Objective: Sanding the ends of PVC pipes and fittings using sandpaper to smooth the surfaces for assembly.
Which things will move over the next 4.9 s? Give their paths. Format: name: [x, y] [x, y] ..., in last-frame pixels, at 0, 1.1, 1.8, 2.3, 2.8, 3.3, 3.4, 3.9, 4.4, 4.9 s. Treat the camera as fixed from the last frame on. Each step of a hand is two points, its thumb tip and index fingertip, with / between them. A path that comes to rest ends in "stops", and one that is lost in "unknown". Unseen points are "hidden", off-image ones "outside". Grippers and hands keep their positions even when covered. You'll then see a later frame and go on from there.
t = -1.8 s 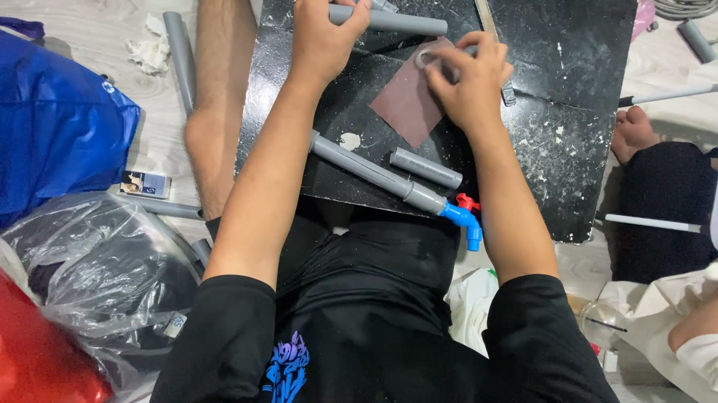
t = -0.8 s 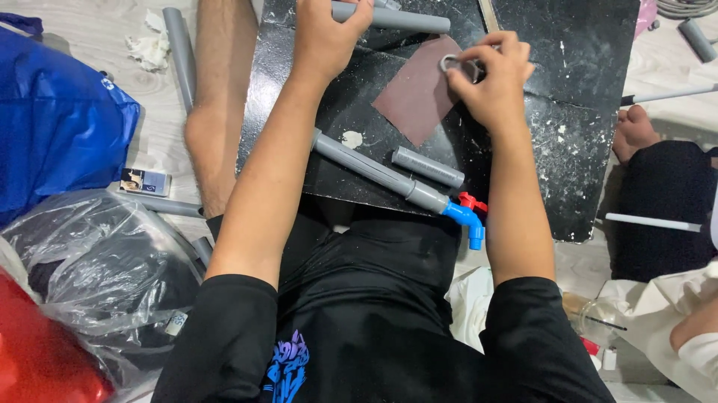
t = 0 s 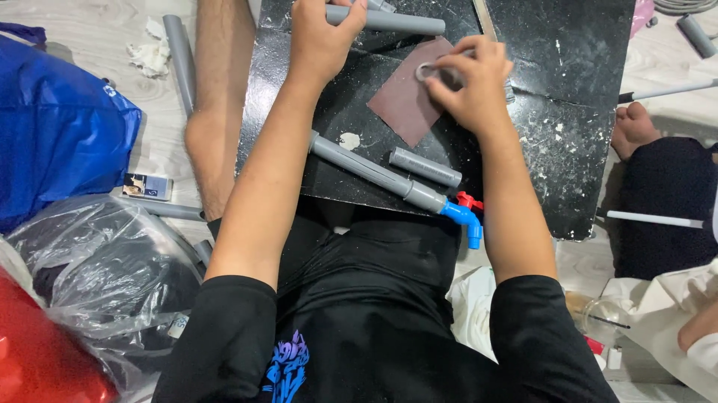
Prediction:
small grey PVC ring: [426, 73] [419, 83] [396, 90] [378, 99] [383, 89] [388, 87] [378, 103] [391, 89] [389, 103] [390, 108]
right hand: [426, 79]/[433, 69] [420, 95]/[429, 81] [400, 101]/[404, 86] [383, 107]/[383, 93] [387, 98]/[387, 86] [393, 97]/[394, 82] [384, 112]/[383, 96] [389, 97]/[395, 85] [390, 112]/[393, 96] [392, 121]/[395, 104]

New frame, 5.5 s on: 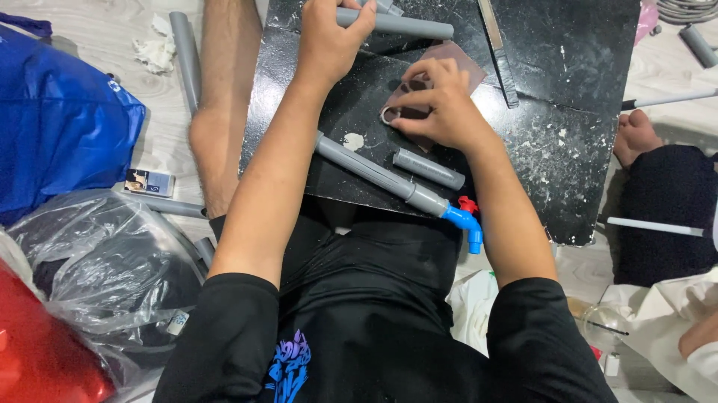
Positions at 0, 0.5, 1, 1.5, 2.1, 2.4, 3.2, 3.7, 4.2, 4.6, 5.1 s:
small grey PVC ring: [390, 115] [434, 72] [418, 119] [418, 106] [426, 108] [438, 91] [442, 94] [443, 78] [432, 109] [427, 94] [444, 65]
right hand: [396, 126]/[391, 108] [430, 78]/[440, 66] [418, 133]/[422, 114] [418, 117]/[427, 101] [427, 125]/[434, 108] [432, 103]/[446, 89] [442, 108]/[451, 93] [439, 94]/[453, 84] [434, 122]/[443, 108] [422, 104]/[431, 87] [442, 72]/[449, 62]

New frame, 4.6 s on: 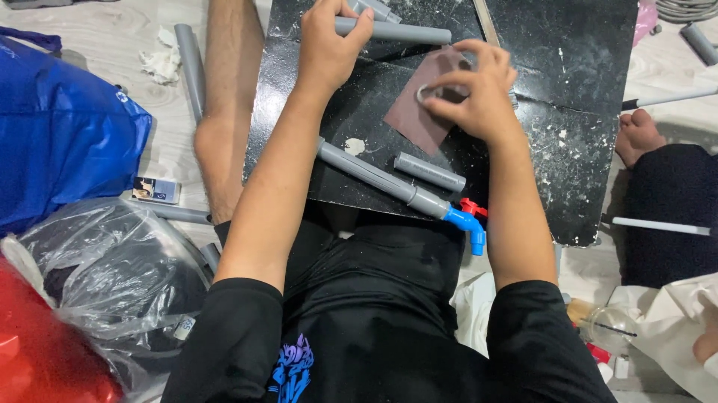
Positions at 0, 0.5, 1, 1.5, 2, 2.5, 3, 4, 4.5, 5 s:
small grey PVC ring: [426, 95] [443, 67] [426, 86] [419, 92] [441, 89] [447, 92] [449, 66] [417, 88] [431, 78] [414, 106]
right hand: [422, 105]/[431, 88] [441, 74]/[448, 63] [423, 94]/[427, 80] [418, 103]/[423, 89] [438, 102]/[448, 87] [447, 102]/[458, 90] [446, 75]/[456, 62] [418, 97]/[422, 82] [427, 86]/[433, 74] [413, 117]/[418, 99]

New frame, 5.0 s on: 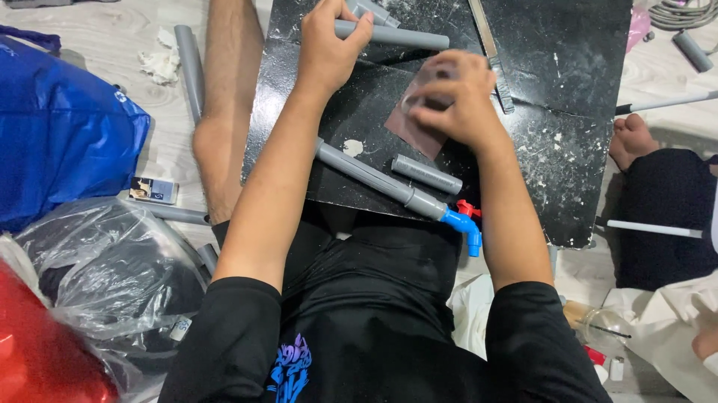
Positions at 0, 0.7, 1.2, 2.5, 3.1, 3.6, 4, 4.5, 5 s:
small grey PVC ring: [413, 107] [410, 116] [423, 95] [412, 110] [436, 80] [422, 86] stops
medium-length grey PVC pipe: [392, 36] [389, 36] [389, 36] [391, 38] [388, 36] [389, 36] [394, 34] [394, 20] [390, 18]
flat metal blade with dark handle: [489, 47] [489, 47] [489, 47] [489, 47] [489, 47] [489, 47] [487, 43] [476, 38] [471, 32]
left hand: [369, 19]/[348, 34] [367, 21]/[345, 35] [366, 19]/[346, 33] [368, 21]/[349, 35] [365, 20]/[343, 34] [366, 18]/[345, 35] [375, 25]/[370, 15] [379, 34]/[371, 19] [374, 33]/[365, 24]
right hand: [411, 118]/[416, 101] [410, 130]/[414, 112] [420, 108]/[428, 92] [413, 123]/[418, 105] [435, 92]/[442, 79] [491, 76]/[518, 42] [499, 75]/[502, 72] [489, 71]/[494, 60] [481, 68]/[483, 76]

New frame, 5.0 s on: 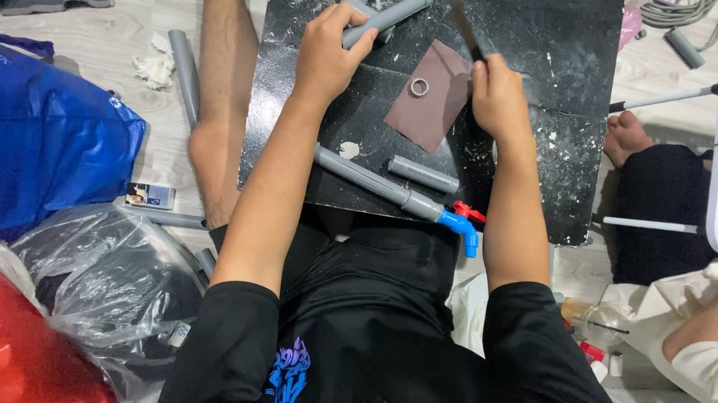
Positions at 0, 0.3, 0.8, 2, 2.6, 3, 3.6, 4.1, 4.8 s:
flat metal blade with dark handle: [468, 34] [470, 33] [487, 30] [461, 34] [461, 37] [456, 37] [464, 33] [484, 25] [452, 37]
right hand: [478, 68]/[481, 77] [479, 69]/[481, 78] [488, 59]/[485, 65] [473, 68]/[474, 77] [473, 70]/[474, 80] [468, 70]/[467, 76] [473, 66]/[471, 73] [486, 58]/[480, 63] [464, 67]/[459, 71]

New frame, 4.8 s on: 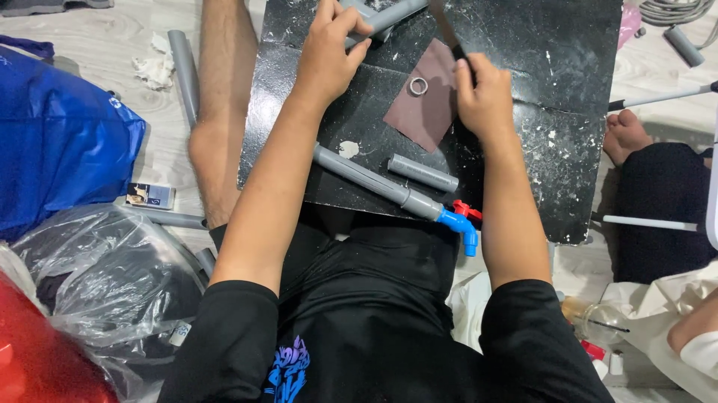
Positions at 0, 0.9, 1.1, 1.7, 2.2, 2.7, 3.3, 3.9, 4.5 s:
medium-length grey PVC pipe: [388, 18] [387, 19] [386, 20] [386, 20] [385, 20] [390, 17] [392, 18] [401, 29] [405, 42]
flat metal blade with dark handle: [450, 36] [449, 36] [457, 35] [456, 34] [448, 36] [463, 31] [471, 28] [468, 37] [467, 38]
left hand: [364, 44]/[361, 36] [367, 42]/[370, 35] [366, 44]/[371, 33] [364, 45]/[373, 37] [365, 44]/[372, 37] [367, 32]/[372, 22] [358, 35]/[364, 23] [357, 27]/[366, 14] [360, 32]/[372, 22]
right hand: [463, 66]/[457, 70] [461, 67]/[458, 72] [468, 68]/[465, 73] [465, 65]/[463, 67] [459, 67]/[457, 69] [471, 63]/[468, 66] [483, 67]/[483, 75] [482, 65]/[485, 57] [468, 64]/[468, 60]

